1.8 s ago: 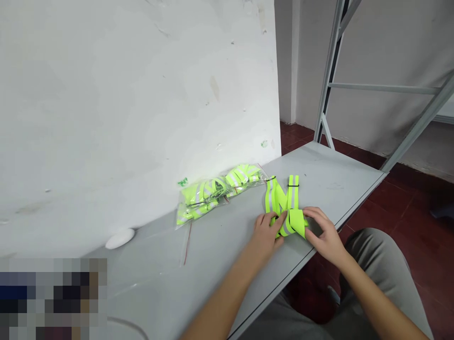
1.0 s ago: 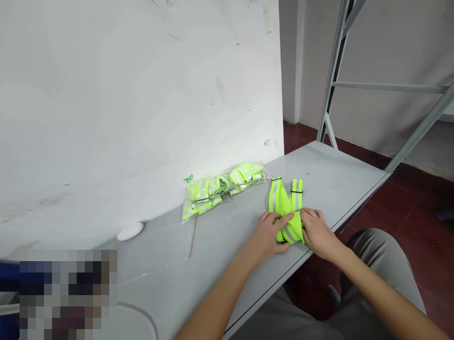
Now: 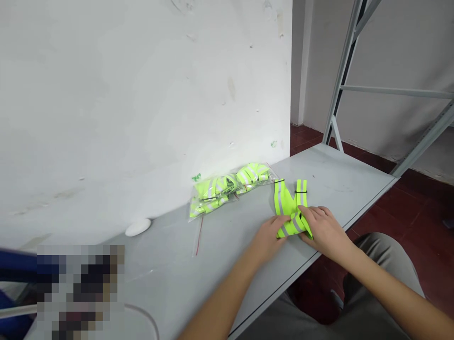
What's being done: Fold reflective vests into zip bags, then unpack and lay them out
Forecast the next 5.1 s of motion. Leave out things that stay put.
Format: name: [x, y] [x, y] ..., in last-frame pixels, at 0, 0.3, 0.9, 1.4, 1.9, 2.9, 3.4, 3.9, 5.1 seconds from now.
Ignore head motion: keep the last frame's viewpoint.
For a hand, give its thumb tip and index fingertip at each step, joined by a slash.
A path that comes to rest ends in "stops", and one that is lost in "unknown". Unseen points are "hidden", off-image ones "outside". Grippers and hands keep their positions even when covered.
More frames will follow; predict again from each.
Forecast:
neon yellow reflective strap vest: [293, 213] [295, 214] [298, 215] [291, 213] [288, 215] [286, 211] [283, 210] [282, 212] [277, 208]
left hand: [286, 234]/[292, 220] [292, 227]/[290, 217] [286, 235]/[298, 233] [281, 224]/[264, 198] [279, 213]/[272, 199] [268, 216]/[270, 207] [269, 210]/[272, 204] [269, 212]/[277, 211] [264, 207]/[261, 200]
right hand: [301, 230]/[296, 213] [299, 227]/[302, 211] [310, 222]/[303, 207] [307, 212]/[298, 206] [303, 211]/[296, 208] [289, 213]/[294, 194] [289, 206]/[290, 193] [282, 223]/[283, 191] [282, 215]/[282, 216]

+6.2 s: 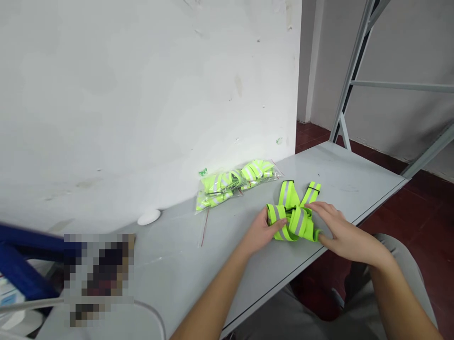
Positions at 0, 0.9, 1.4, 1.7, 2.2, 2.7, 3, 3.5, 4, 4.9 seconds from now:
neon yellow reflective strap vest: [294, 217] [293, 217] [312, 207] [301, 192] [303, 190] [303, 193] [302, 191] [305, 194] [302, 207] [292, 211]
left hand: [288, 218]/[284, 209] [279, 226]/[291, 204] [297, 204]/[316, 193] [294, 185]/[310, 180] [306, 208]/[299, 196] [314, 218]/[308, 198] [306, 214]/[308, 202] [308, 218]/[309, 207] [295, 212]/[291, 207] [302, 210]/[299, 196]
right hand: [323, 236]/[306, 205] [302, 229]/[297, 231] [329, 223]/[320, 223] [307, 217]/[313, 214] [303, 186]/[305, 193] [311, 194]/[306, 183] [320, 189]/[313, 183] [308, 218]/[304, 205] [302, 208]/[305, 208] [303, 211]/[303, 191]

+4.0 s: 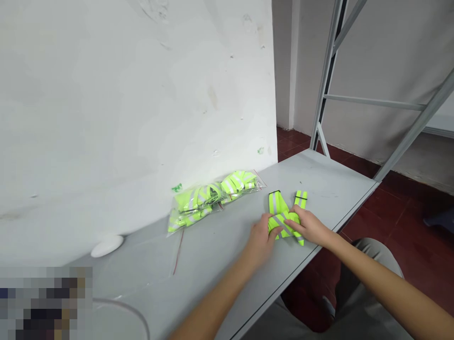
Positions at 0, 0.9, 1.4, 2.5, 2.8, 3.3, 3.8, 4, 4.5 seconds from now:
neon yellow reflective strap vest: [285, 218] [275, 224] [272, 218] [254, 216] [253, 216] [251, 217] [259, 215] stops
left hand: [278, 225]/[275, 219] [284, 223]/[282, 208] [277, 215]/[273, 207] [248, 213]/[242, 206] [251, 214]/[245, 206] [250, 214]/[244, 207] [250, 214]/[240, 206] [249, 214]/[239, 205] [255, 216]/[245, 207]
right hand: [285, 220]/[289, 219] [286, 223]/[286, 202] [284, 205]/[288, 211] [284, 205]/[286, 202] [267, 217]/[265, 203] [262, 216]/[263, 215] [274, 213]/[286, 215] [276, 208]/[284, 207] [256, 210]/[262, 210]

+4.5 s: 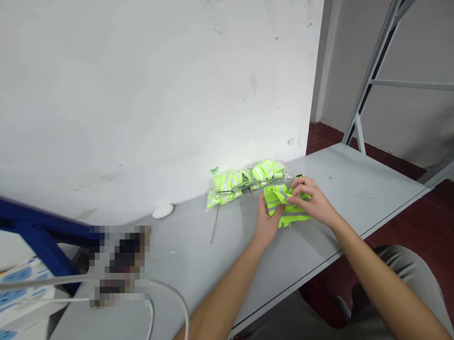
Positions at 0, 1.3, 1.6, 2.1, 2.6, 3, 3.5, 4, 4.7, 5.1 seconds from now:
neon yellow reflective strap vest: [287, 205] [284, 217] [297, 228] [296, 224] [291, 214] [291, 212] [294, 212] [291, 211] [264, 216] [255, 223]
left hand: [284, 203]/[274, 194] [283, 201]/[290, 200] [306, 232]/[301, 221] [298, 219]/[290, 217] [281, 229]/[289, 222] [281, 208]/[284, 203] [302, 228]/[293, 204] [288, 216]/[289, 205] [268, 216]/[259, 204] [258, 226]/[246, 211]
right hand: [286, 198]/[292, 199] [292, 205]/[292, 207] [298, 200]/[288, 189] [300, 251]/[293, 217] unknown

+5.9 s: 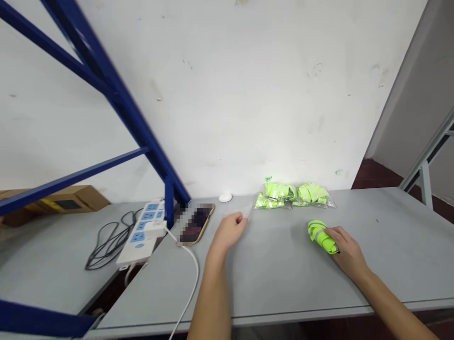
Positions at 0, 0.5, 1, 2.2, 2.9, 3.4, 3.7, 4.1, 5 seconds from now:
neon yellow reflective strap vest: [323, 237] [341, 229] [314, 257] [322, 246] [323, 241] [315, 244] [315, 247] [313, 248] [311, 253]
clear zip bag with red seal: [239, 213] [305, 225] [304, 218] [305, 206] [294, 212] [294, 215] [294, 216] [293, 217] [289, 215]
left hand: [247, 219]/[243, 226] [300, 252]/[303, 251] [298, 234]/[304, 238] [304, 238]/[311, 232] [308, 241]/[313, 242] [302, 238]/[303, 251] [301, 238]/[301, 252] [298, 233]/[294, 239] [301, 234]/[304, 231]
right hand: [334, 243]/[321, 233] [342, 235]/[343, 226] [322, 263]/[312, 265] [328, 246]/[321, 237] [327, 244]/[325, 232] [324, 250]/[308, 234] [319, 254]/[309, 233] [318, 254]/[306, 238] [318, 256]/[301, 251]

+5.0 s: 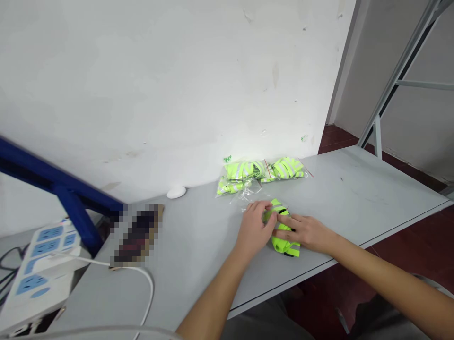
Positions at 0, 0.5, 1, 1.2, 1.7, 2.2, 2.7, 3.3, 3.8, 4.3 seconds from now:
neon yellow reflective strap vest: [284, 230] [281, 227] [279, 241] [278, 242] [281, 234] [278, 221] [283, 220] [282, 217] [273, 211] [271, 208]
clear zip bag with red seal: [256, 197] [251, 195] [250, 201] [245, 203] [258, 194] [261, 197] [264, 194] [265, 197] stops
left hand: [272, 214]/[274, 210] [259, 201]/[260, 212] [276, 212]/[276, 214] [276, 215]/[275, 216] [275, 208]/[280, 213] [256, 221]/[256, 218] [265, 212]/[263, 226] [266, 216]/[264, 224] [261, 212]/[261, 224] [261, 209]/[263, 221]
right hand: [292, 230]/[274, 232] [291, 233]/[273, 226] [286, 240]/[269, 243] [285, 242]/[268, 247] [287, 227]/[267, 231] [288, 224]/[271, 217] [289, 224]/[276, 212] [293, 219]/[274, 209] [287, 214]/[269, 202] [277, 217]/[267, 207]

